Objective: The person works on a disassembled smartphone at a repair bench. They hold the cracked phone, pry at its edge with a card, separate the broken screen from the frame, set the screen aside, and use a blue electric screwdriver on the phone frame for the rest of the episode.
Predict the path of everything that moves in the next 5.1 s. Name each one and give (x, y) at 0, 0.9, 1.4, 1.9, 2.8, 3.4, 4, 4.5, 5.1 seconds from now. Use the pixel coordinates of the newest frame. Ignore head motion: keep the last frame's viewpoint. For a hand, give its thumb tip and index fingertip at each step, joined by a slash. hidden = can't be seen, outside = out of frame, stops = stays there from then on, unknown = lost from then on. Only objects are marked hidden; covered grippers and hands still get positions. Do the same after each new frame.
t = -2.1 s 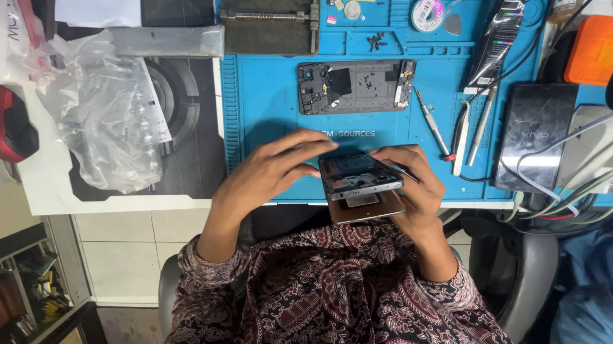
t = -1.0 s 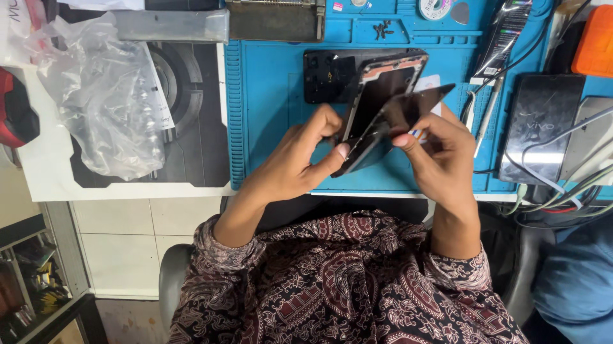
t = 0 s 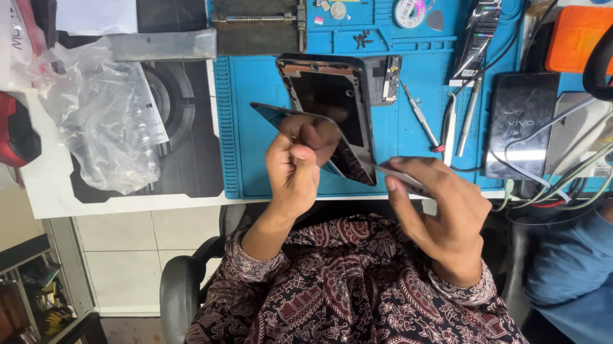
smartphone frame: (328, 105) (292, 179) (292, 186) (285, 179) (278, 135) (269, 102) (278, 105) (308, 155) (284, 203)
cracked copper-backed phone screen: (306, 139) (295, 243) (293, 249) (291, 248) (282, 248) (272, 234) (386, 264) (474, 218) (455, 240)
white card with orange and blue logo: (402, 179) (369, 187) (369, 190) (381, 196) (365, 188) (350, 210) (388, 226) (461, 246) (439, 293)
left hand: (302, 157)/(315, 139) (261, 217)/(299, 166) (268, 227)/(298, 179) (252, 227)/(290, 168) (230, 219)/(277, 155) (225, 181)/(263, 117) (292, 145)/(270, 101) (319, 183)/(252, 160) (281, 228)/(223, 176)
right hand: (390, 176)/(407, 161) (370, 184)/(371, 172) (364, 193)/(366, 177) (363, 187)/(379, 184) (342, 183)/(357, 179) (319, 208)/(346, 192) (378, 237)/(382, 208) (432, 236)/(437, 227) (410, 278)/(419, 263)

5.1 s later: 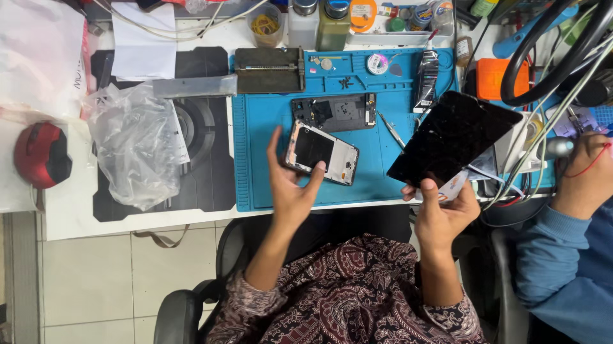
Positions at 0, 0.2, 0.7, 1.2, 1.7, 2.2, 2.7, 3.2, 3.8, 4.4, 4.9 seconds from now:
smartphone frame: (322, 153) (307, 160) (323, 162) (349, 167) (368, 187) stops
cracked copper-backed phone screen: (454, 141) (447, 130) (452, 124) (471, 124) (441, 135) (442, 133) (439, 183) (443, 124) (361, 141) (286, 144) (283, 190)
white card with orange and blue logo: (450, 186) (454, 181) (457, 173) (467, 173) (444, 178) (408, 181) (410, 206) (440, 154) (377, 139) (418, 121) (399, 133)
left hand: (324, 165)/(280, 126) (306, 183)/(271, 122) (312, 188)/(292, 140) (338, 193)/(318, 149) outside/(463, 320) outside/(569, 342) outside outside (367, 159)/(316, 113) (303, 159)/(261, 144) (301, 194)/(256, 206)
right hand: (428, 179)/(432, 172) (429, 173)/(434, 167) (440, 164)/(445, 160) (456, 164)/(461, 160) (437, 173)/(440, 167) (446, 187)/(447, 183) (439, 230)/(440, 223) (443, 172)/(445, 163) (397, 167)/(413, 149) (424, 131)/(425, 125) (419, 152)/(425, 132)

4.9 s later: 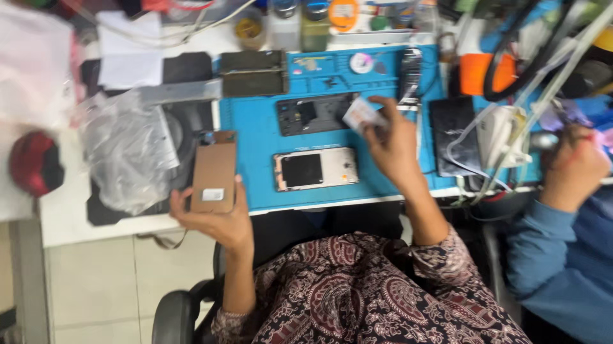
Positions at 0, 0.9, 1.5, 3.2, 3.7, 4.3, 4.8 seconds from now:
cracked copper-backed phone screen: (214, 172) (207, 167) (213, 154) (205, 155) (200, 157) stops
white card with orange and blue logo: (362, 116) (371, 129) stops
long grey plastic-wrapped package: (179, 92) (152, 104) hidden hidden hidden hidden hidden
left hand: (238, 177)/(178, 188) (225, 194)/(164, 191) (238, 182)/(189, 175) (203, 176)/(152, 168) (210, 184)/(155, 168) (270, 186)/(235, 136) (297, 169)/(283, 109)
right hand: (366, 125)/(371, 100) (192, 113)/(184, 90) unknown

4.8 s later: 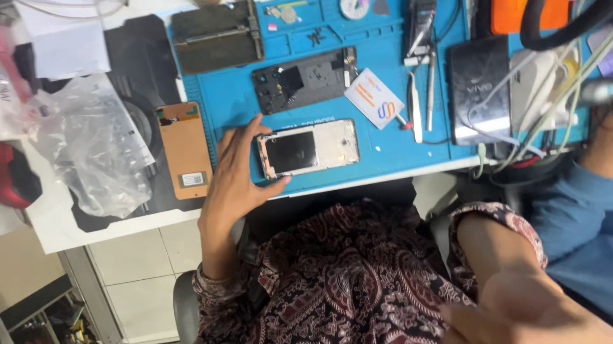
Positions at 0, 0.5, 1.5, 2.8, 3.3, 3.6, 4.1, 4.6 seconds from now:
smartphone frame: (307, 149) (307, 159) (360, 118) (341, 134) (333, 147) (319, 135) (261, 93) (228, 88)
blue electric screwdriver: hidden hidden hidden hidden hidden hidden (344, 172) (337, 162)
left hand: (286, 178)/(257, 115) (286, 197)/(251, 125) (402, 163)/(329, 85) (299, 155)/(352, 97) (259, 146)/(337, 106) (242, 129)/(313, 86) (195, 100)/(232, 49) (154, 101)/(182, 41)
right hand: (474, 331)/(460, 327) (350, 174)/(369, 149) (387, 180)/(364, 112) unknown

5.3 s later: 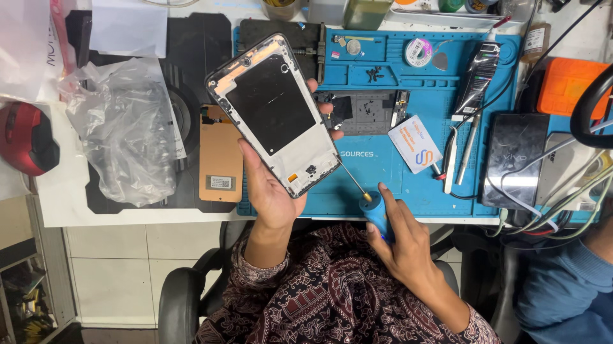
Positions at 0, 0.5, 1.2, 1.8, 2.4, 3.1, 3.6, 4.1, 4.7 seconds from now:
smartphone frame: (274, 116) (271, 118) (286, 128) (312, 142) (319, 150) (324, 164) (340, 171) (348, 177) (352, 175)
blue electric screwdriver: (376, 216) (376, 217) (380, 212) (390, 210) (391, 214) (396, 216) (406, 201) (418, 194) (432, 202)
left hand: (234, 144)/(276, 92) (230, 141)/(274, 91) (246, 147)/(291, 101) (272, 158)/(316, 113) (279, 167)/(321, 120) (288, 184)/(327, 136) (303, 183)/(341, 141) (310, 184)/(349, 146) (311, 180)/(354, 144)
right hand: (370, 224)/(383, 185) (370, 225)/(385, 186) (370, 220)/(389, 181) (380, 216)/(401, 178) (381, 223)/(405, 187) (386, 223)/(411, 189) (396, 209)/(423, 172) (407, 201)/(434, 165) (420, 207)/(443, 172)

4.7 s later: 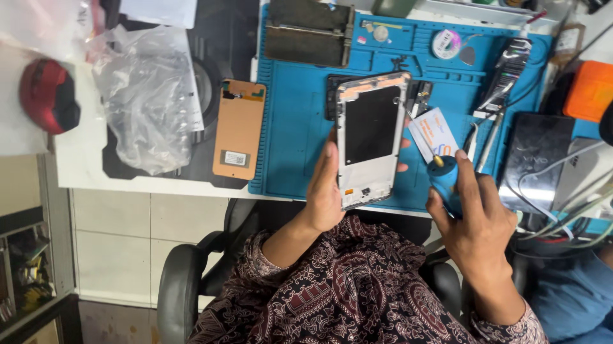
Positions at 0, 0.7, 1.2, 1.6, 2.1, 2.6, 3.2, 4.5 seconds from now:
smartphone frame: (370, 141) (360, 148) (344, 135) (352, 149) (342, 162) (336, 181) (335, 191) (333, 200)
blue electric screwdriver: (446, 184) (444, 172) (417, 192) (427, 187) (440, 172) (471, 171) (485, 183) (480, 188)
left hand: (327, 141)/(374, 110) (317, 151)/(358, 117) (305, 147)/(340, 110) (309, 156)/(350, 121) (303, 163)/(342, 132) (306, 166)/(347, 157) (311, 176)/(349, 167) (306, 184)/(346, 177)
right hand: (432, 190)/(462, 152) (431, 179)/(461, 141) (407, 197)/(431, 163) (416, 193)/(442, 158) (429, 180)/(448, 145) (468, 185)/(466, 155) (484, 194)/(472, 163) (477, 204)/(466, 173)

